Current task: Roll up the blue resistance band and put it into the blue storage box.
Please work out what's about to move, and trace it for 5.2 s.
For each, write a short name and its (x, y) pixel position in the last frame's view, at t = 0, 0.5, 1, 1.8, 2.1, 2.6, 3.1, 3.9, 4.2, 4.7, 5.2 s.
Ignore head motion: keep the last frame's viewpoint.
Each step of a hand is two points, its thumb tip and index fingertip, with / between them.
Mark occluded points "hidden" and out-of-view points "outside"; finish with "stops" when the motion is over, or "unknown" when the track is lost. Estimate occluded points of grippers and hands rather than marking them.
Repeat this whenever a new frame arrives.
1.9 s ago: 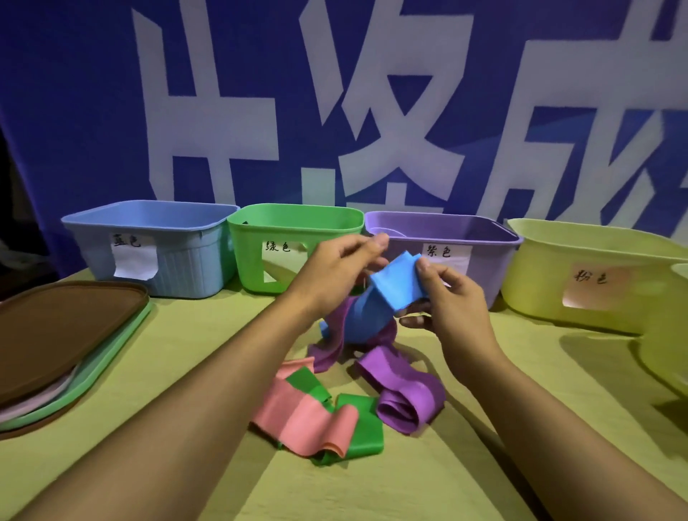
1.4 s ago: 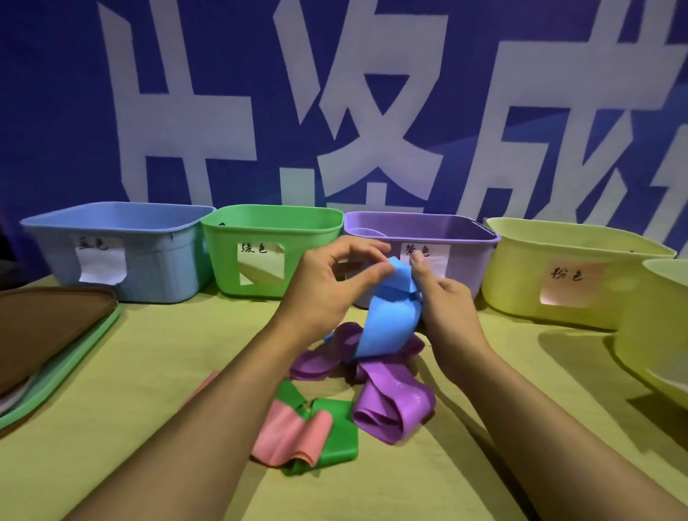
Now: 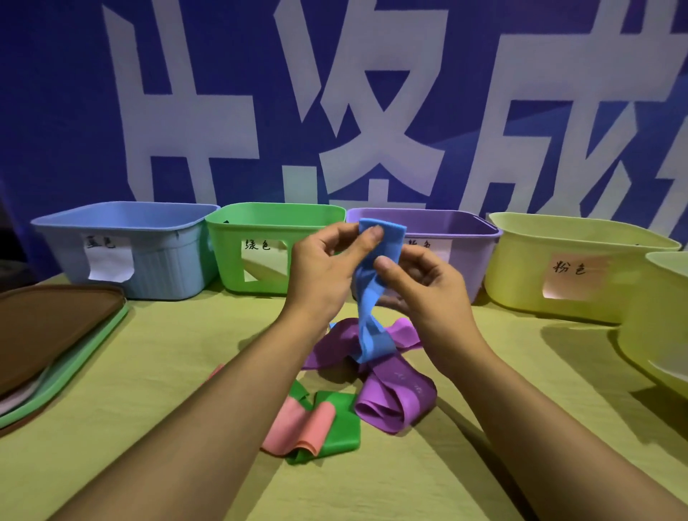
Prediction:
blue resistance band: (372, 290) (392, 231) (388, 191) (363, 320) (358, 323) (369, 319) (374, 316) (393, 223) (403, 238) (396, 342) (392, 365)
left hand: (376, 233)/(376, 233) (401, 127)/(395, 132) (384, 62)/(381, 71) (363, 165)/(364, 168) (351, 187)/(352, 190) (357, 186)/(357, 186) (372, 178)/(370, 184) (408, 30)/(399, 56) (431, 19)/(419, 46) (400, 188)/(391, 196) (404, 224)/(400, 220)
right hand: (381, 263)/(381, 251) (371, 275)/(375, 268) (383, 272)/(380, 268) (362, 381)/(355, 388) (353, 377)/(375, 390) (377, 308)/(401, 339) (389, 259)/(376, 271) (391, 306)/(401, 310) (404, 346)/(421, 359) (406, 398)/(417, 402) (449, 227)/(419, 241)

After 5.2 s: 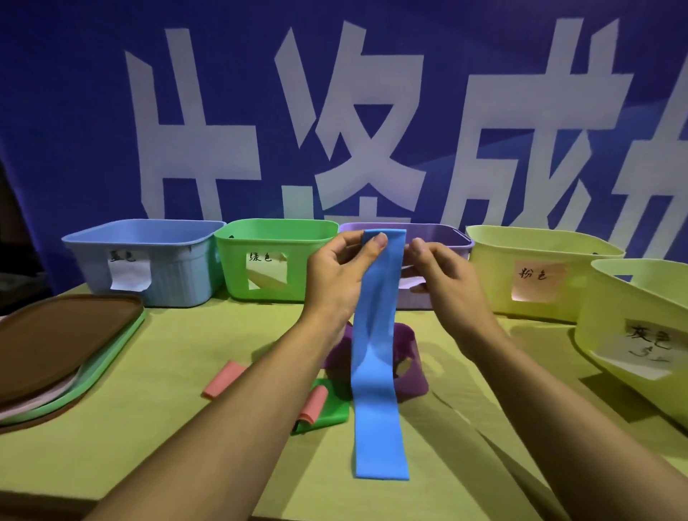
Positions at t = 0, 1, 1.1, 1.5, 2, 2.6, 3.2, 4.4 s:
blue resistance band: (374, 354) (374, 370) stops
left hand: (382, 239)/(379, 236) (376, 268)/(377, 264) (376, 267)/(378, 263) (379, 259)/(379, 256) (374, 255)/(378, 261) (371, 262)/(374, 255) (375, 270)/(379, 258) (367, 256)/(376, 264)
right hand: (417, 242)/(396, 253) (394, 258)/(384, 270) (397, 255)/(385, 269) (396, 254)/(385, 258) (393, 259)/(385, 255) (392, 255)/(382, 258) (391, 259)/(383, 263) (384, 267)/(380, 258)

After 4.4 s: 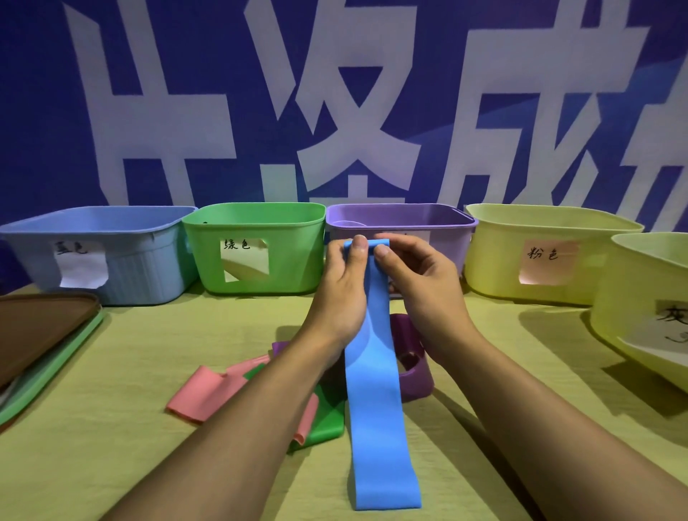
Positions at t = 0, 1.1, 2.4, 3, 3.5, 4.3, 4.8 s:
blue resistance band: (374, 371) (377, 360) (378, 356) (378, 343) (378, 341) (380, 334) (380, 329)
left hand: (360, 237)/(371, 246) (364, 248)/(367, 243) (364, 242)/(357, 241) (368, 253)/(356, 237) (375, 249)/(363, 233) (379, 261)/(377, 265) (382, 251)/(376, 260)
right hand: (380, 250)/(375, 239) (389, 239)/(373, 253) (380, 243)/(367, 268) (385, 246)/(372, 252) (387, 242)/(377, 247) (392, 243)/(386, 241) (388, 250)/(383, 236)

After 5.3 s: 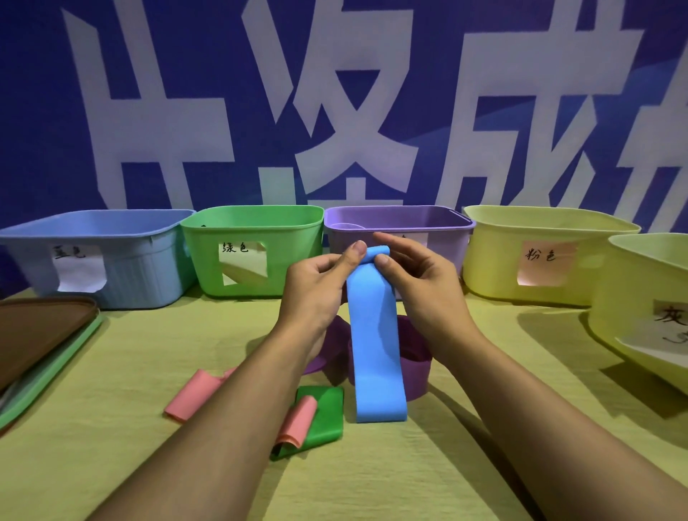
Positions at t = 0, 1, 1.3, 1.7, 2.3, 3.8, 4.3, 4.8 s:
blue resistance band: (375, 331) (377, 312) (378, 310) (379, 314) (374, 308) (382, 292) (377, 282) (370, 289)
left hand: (363, 246)/(369, 260) (359, 253)/(358, 246) (366, 263)/(362, 247) (370, 272)/(367, 251) (363, 240)/(371, 264) (372, 260)/(366, 244) (364, 231)/(375, 268) (371, 229)/(381, 270)
right hand: (381, 258)/(376, 237) (379, 255)/(373, 256) (385, 252)/(377, 251) (383, 244)/(374, 253) (382, 256)/(377, 248) (386, 246)/(375, 256) (386, 250)/(379, 243) (377, 261)/(367, 245)

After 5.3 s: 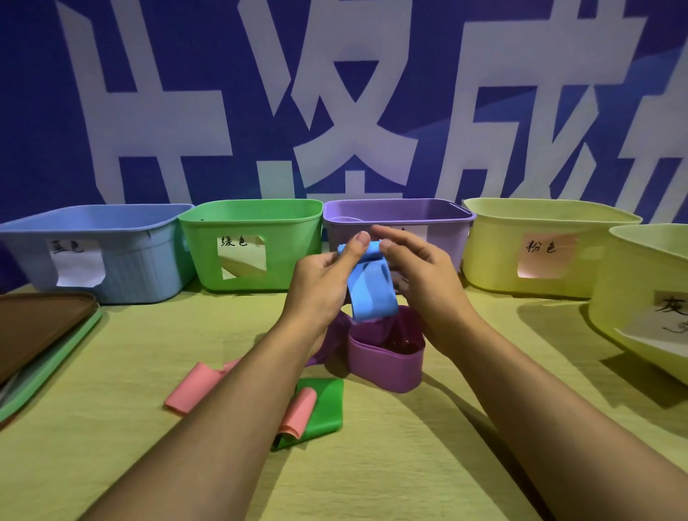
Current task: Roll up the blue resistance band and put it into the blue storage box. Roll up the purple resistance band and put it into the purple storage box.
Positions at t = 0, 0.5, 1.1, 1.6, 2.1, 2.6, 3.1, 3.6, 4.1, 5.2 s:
blue resistance band: (370, 278) (384, 279) (381, 272) (364, 259) (370, 254) (361, 253) (367, 240) (357, 236) (310, 224) hidden
left hand: (375, 233)/(374, 262) (380, 259)/(386, 258) (372, 249)/(381, 247) (353, 227)/(369, 263) (361, 241)/(366, 250) (369, 262)/(368, 248) (371, 246)/(359, 238) (355, 242)/(360, 239) (305, 222)/(302, 215) (157, 190)/(146, 189)
right hand: (383, 245)/(371, 235) (385, 224)/(383, 279) (384, 236)/(376, 265) (373, 255)/(360, 259) (384, 233)/(365, 257) (380, 244)/(373, 253) (383, 241)/(374, 240) (368, 243)/(371, 248) (345, 264)/(350, 265) (229, 250)/(243, 244)

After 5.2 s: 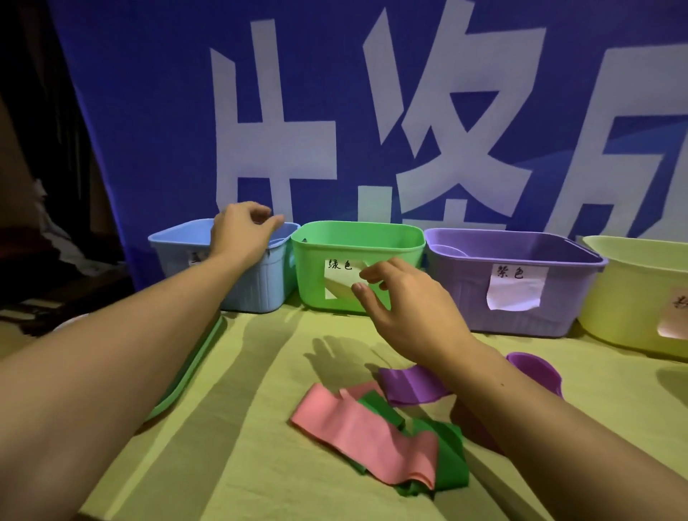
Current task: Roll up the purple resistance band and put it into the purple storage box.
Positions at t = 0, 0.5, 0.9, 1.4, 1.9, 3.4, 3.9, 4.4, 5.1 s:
purple resistance band: (532, 376) (532, 376) (532, 376) (548, 439) (591, 438) (626, 389) (588, 413) (531, 417) (522, 419)
left hand: (282, 215)/(269, 212) (420, 289)/(419, 291) (530, 384)/(503, 377) (485, 392)/(494, 375) (493, 427)/(500, 426) (586, 155)/(573, 132) (555, 246)/(556, 224) (502, 304)/(508, 288) (487, 297)/(491, 296)
right hand: (354, 281)/(361, 274) (443, 309)/(445, 310) (523, 354)/(523, 353) (523, 396)/(523, 384) (537, 307)/(537, 341) (555, 474)/(539, 456) (532, 478)/(537, 461) (529, 282)/(516, 289) (513, 291)/(503, 294)

